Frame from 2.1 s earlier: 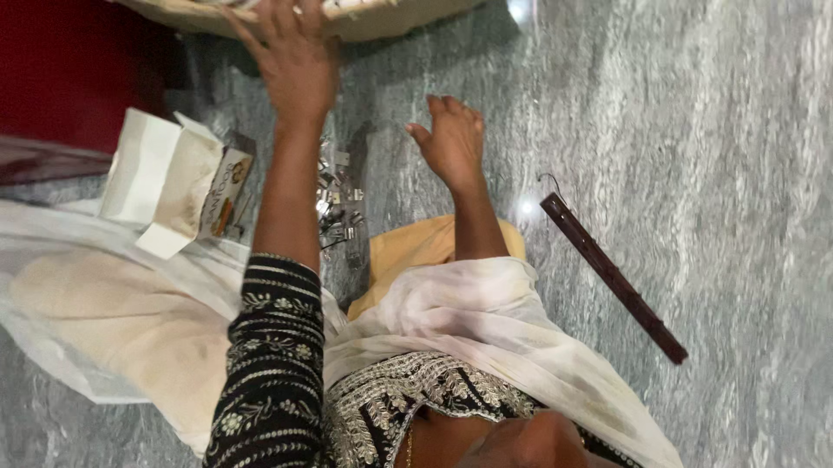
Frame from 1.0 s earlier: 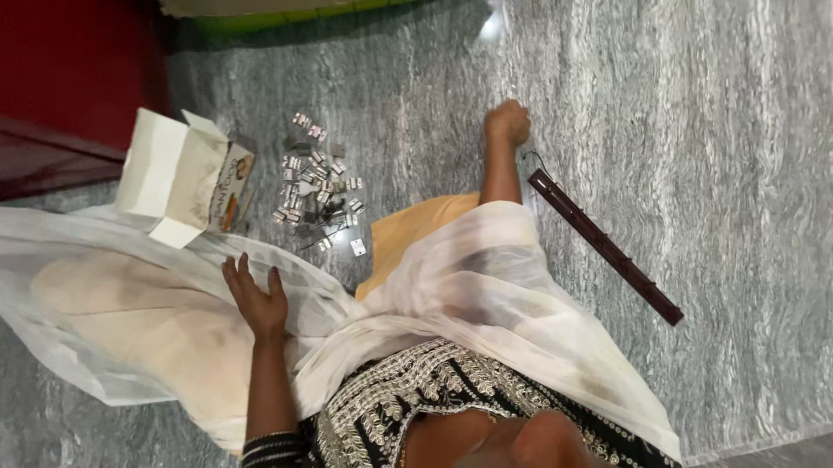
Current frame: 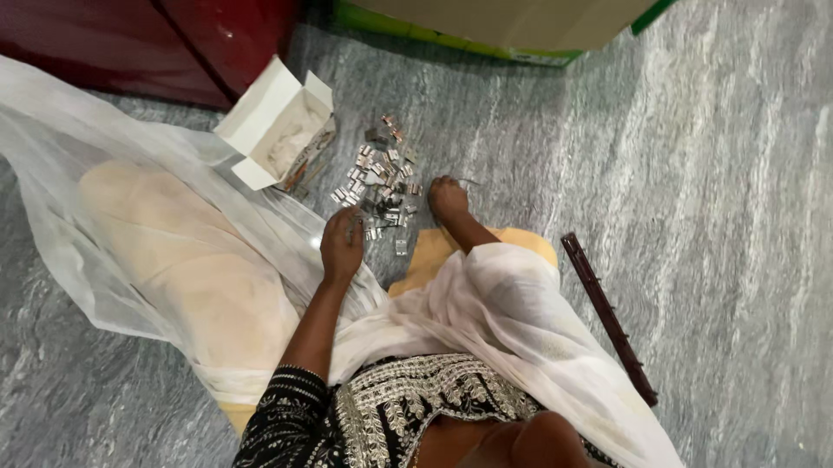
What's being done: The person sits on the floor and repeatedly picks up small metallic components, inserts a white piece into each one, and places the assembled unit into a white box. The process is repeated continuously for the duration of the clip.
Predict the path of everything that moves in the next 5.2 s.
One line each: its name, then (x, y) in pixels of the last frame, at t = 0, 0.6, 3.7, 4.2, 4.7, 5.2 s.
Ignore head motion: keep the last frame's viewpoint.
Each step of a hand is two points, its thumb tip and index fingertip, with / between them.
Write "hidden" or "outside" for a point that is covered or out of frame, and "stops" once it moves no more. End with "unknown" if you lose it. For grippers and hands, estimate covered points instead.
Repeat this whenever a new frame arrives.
left hand: (357, 223)/(354, 209) (351, 218)/(350, 207) (369, 414)/(367, 382) (346, 353)/(339, 325) (320, 204)/(309, 189) (359, 207)/(356, 180)

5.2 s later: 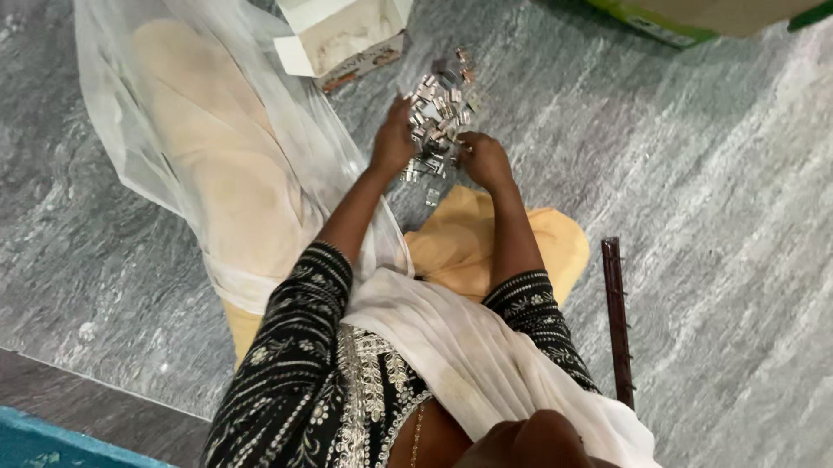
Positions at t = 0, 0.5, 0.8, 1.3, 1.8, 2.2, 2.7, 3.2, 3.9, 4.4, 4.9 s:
small white carton with open flaps: (349, 36) (349, 36) (349, 36) (349, 36) (349, 36) (349, 36) (350, 34) (389, 65) (379, 55) stops
pile of small silver metal clips: (439, 120) (433, 112) (433, 115) (445, 99) (464, 103) (476, 106) (480, 113) (480, 113) (490, 120) (478, 113) (478, 113)
left hand: (403, 135)/(409, 102) (400, 177)/(387, 134) (397, 164)/(390, 129) (444, 130)/(437, 107) (459, 104)/(434, 64) (468, 96)/(448, 54) (331, 100)/(333, 87) (414, 116)/(417, 102) (472, 81)/(481, 59) (417, 145)/(421, 126) (405, 156)/(408, 146)
right hand: (463, 154)/(460, 140) (415, 196)/(409, 190) (422, 175)/(418, 168) (486, 128)/(486, 117) (495, 122)/(499, 114) (486, 124)/(489, 116) (411, 182)/(409, 178) (506, 127)/(514, 111) (536, 121)/(543, 108) (511, 142)/(509, 137) (508, 138)/(506, 129)

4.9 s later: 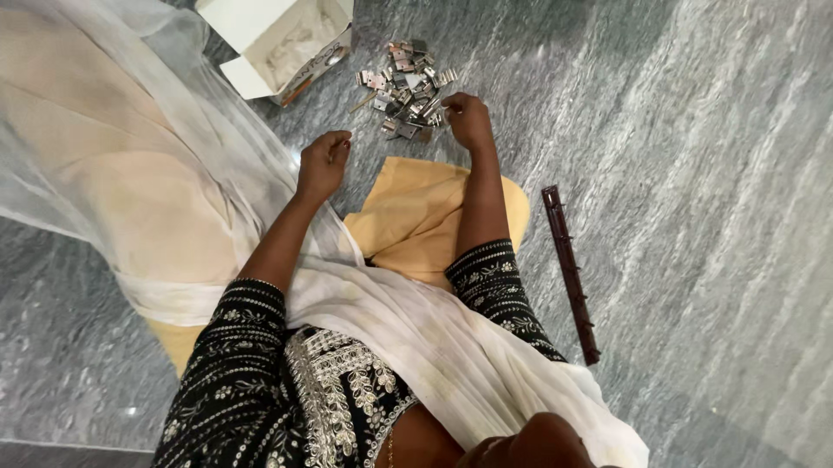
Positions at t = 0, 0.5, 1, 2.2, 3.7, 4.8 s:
slim golden strip: (363, 103) (363, 123) (364, 113) (387, 108) stops
left hand: (345, 146)/(346, 135) (351, 146)/(354, 137) (354, 138)/(358, 128) (392, 130)/(392, 120) (398, 142)/(397, 123) (384, 131)/(386, 120)
right hand: (448, 112)/(445, 103) (423, 103)/(412, 85) (423, 110)/(420, 93) (401, 121)/(408, 121) (401, 111)/(410, 125) (404, 110)/(409, 119)

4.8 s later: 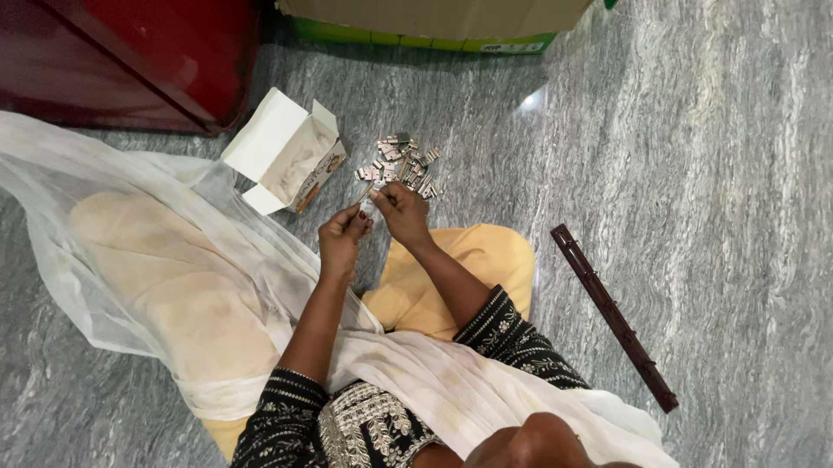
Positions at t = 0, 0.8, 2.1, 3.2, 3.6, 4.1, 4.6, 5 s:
slim golden strip: (366, 194) (362, 197) (364, 201) (373, 202) (371, 197) (372, 217) (355, 220) (353, 218)
left hand: (363, 215)/(363, 206) (348, 209)/(348, 204) (356, 221)/(361, 218) (365, 236)/(366, 230) (369, 211)/(362, 201) (365, 226)/(363, 223) (352, 230)/(349, 226) (351, 229)/(348, 225)
right hand: (373, 194)/(381, 200) (365, 208)/(372, 208) (386, 209)/(383, 203) (435, 190)/(437, 172) (423, 198)/(418, 180) (415, 170)/(409, 171) (409, 171)/(405, 170) (401, 174)/(396, 175)

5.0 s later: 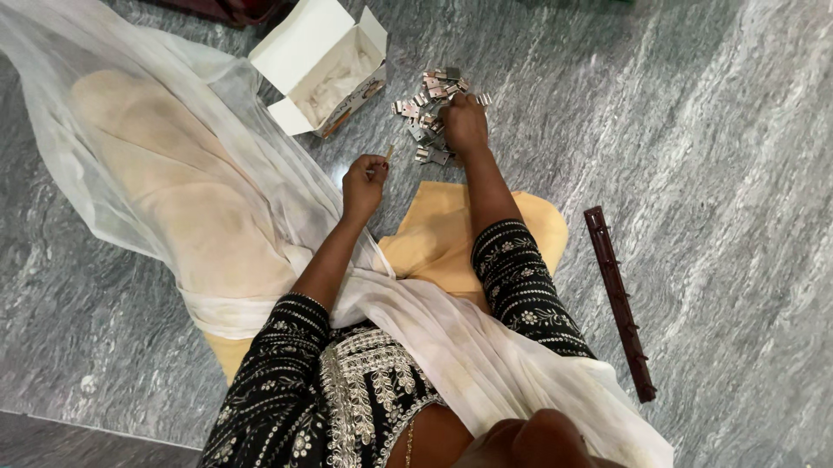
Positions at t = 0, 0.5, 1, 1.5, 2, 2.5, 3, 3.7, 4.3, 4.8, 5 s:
slim golden strip: (388, 155) (384, 149) (402, 146) (398, 139) (396, 144) (340, 93) (329, 110) stops
left hand: (383, 166)/(381, 161) (381, 162)/(379, 157) (390, 148)/(390, 143) (392, 155)/(393, 147) (389, 156)/(387, 144) (329, 114)/(327, 102) (323, 143)/(330, 121) (388, 155)/(387, 141) (392, 164)/(392, 154) (392, 155)/(392, 145) (393, 156)/(391, 148)
right hand: (448, 116)/(443, 116) (450, 97)/(450, 91) (411, 136)/(407, 130) (403, 141)/(400, 133) (405, 138)/(401, 131) (425, 122)/(424, 112) (466, 113)/(466, 106) (460, 138)/(462, 130) (442, 142)/(453, 140) (411, 160)/(417, 142) (414, 157)/(417, 145)

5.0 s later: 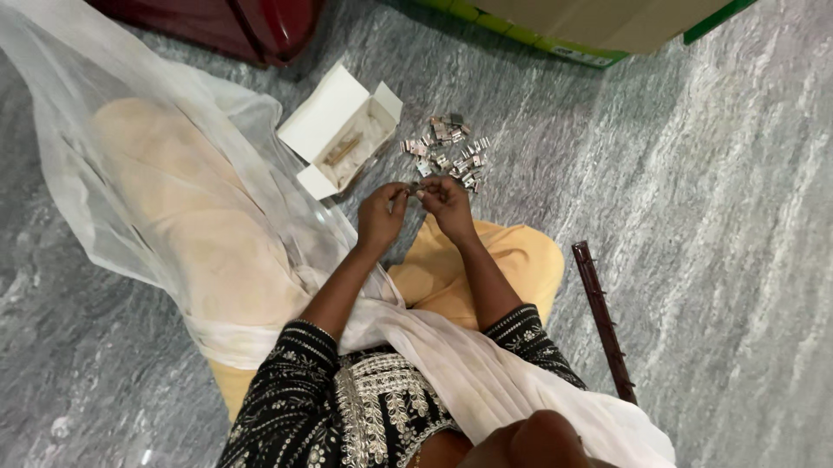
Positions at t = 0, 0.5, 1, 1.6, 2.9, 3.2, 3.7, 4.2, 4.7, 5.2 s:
small silver metal clip: (415, 190) (414, 190) (417, 193) (413, 192) (364, 148) stops
left hand: (405, 192)/(404, 184) (409, 191)/(406, 187) (413, 194)/(407, 193) (407, 194)/(403, 193) (354, 169)/(350, 156) (380, 186)/(379, 177) (403, 201)/(403, 196) (410, 200)/(406, 184) (401, 194)/(400, 183) (403, 193)/(401, 187)
right hand: (421, 193)/(423, 183) (417, 197)/(422, 193) (416, 201)/(423, 199) (413, 198)/(419, 195) (465, 166)/(464, 163) (477, 170)/(474, 165) (451, 192)/(452, 184) (429, 193)/(429, 183) (415, 196)/(417, 189) (413, 196)/(421, 196)

